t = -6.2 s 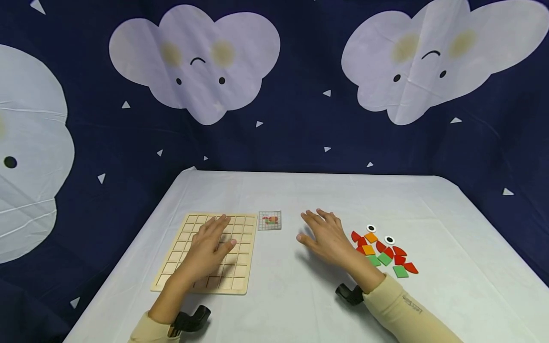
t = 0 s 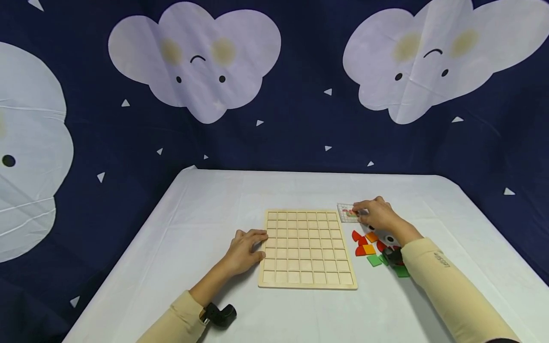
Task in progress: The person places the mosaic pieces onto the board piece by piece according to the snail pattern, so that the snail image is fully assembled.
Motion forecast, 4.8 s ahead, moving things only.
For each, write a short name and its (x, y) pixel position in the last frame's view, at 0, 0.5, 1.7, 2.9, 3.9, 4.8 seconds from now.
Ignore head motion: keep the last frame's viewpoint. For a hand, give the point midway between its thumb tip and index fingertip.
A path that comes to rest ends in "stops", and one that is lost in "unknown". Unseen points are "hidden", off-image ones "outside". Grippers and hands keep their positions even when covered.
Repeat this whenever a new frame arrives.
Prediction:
red quarter-circle tile: (401, 251) (401, 251) (401, 251) hidden (327, 228) (325, 232)
right hand: (357, 214) (367, 215) (408, 252) (383, 246) (326, 230) (324, 234)

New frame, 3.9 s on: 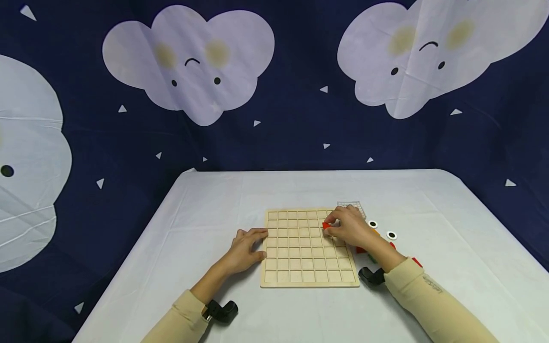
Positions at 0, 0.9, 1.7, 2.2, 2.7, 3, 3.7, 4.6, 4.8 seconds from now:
red quarter-circle tile: (400, 257) (400, 257) (400, 257) (400, 257) (400, 257) (400, 256) (399, 257) (343, 240) (334, 239)
right hand: (326, 229) (325, 232) (347, 223) (382, 236) (394, 255) (396, 259) (398, 260) (343, 242) (334, 242)

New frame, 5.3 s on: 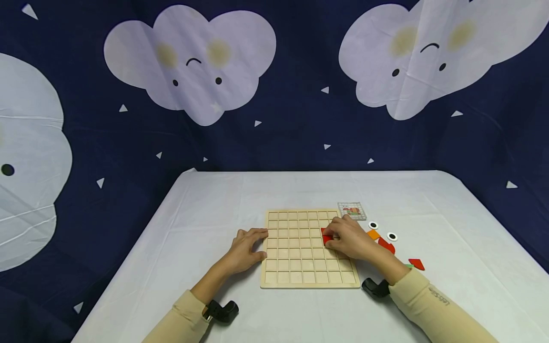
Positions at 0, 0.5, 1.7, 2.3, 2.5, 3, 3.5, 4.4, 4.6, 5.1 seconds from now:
orange square tile: (371, 247) (371, 247) (371, 247) (371, 247) (370, 249) (373, 255) (373, 252) (359, 244) (345, 238) (318, 231)
right hand: (326, 242) (325, 242) (365, 233) (373, 241) (374, 245) (376, 250) (375, 253) (362, 246) (348, 240) (320, 232)

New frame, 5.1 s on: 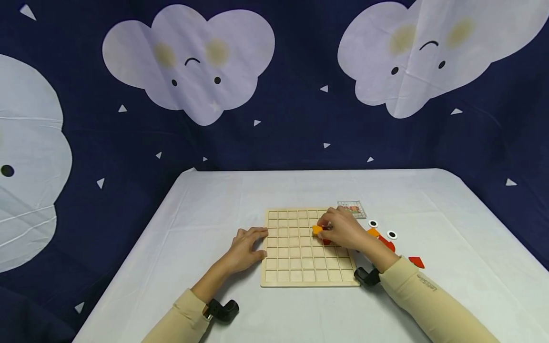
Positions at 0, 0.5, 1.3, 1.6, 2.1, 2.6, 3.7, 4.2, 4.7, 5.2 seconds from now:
orange square tile: (373, 232) (373, 232) (373, 232) (373, 233) (372, 233) (374, 233) (381, 236) (359, 234) (322, 236) (316, 239)
right hand: (320, 231) (316, 232) (318, 230) (344, 224) (371, 231) (372, 235) (385, 238) (363, 236) (326, 238) (319, 240)

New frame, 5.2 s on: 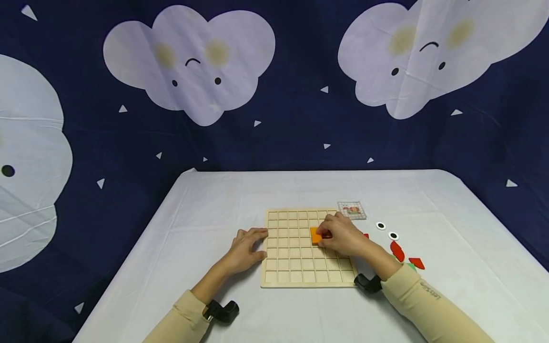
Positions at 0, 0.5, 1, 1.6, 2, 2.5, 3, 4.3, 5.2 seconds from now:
red quarter-circle tile: (395, 245) (395, 245) (395, 245) (394, 244) (394, 243) (393, 246) (378, 239) (370, 233) (306, 227)
right hand: (319, 241) (319, 243) (324, 241) (374, 241) (389, 246) (394, 249) (378, 242) (374, 236) (308, 229)

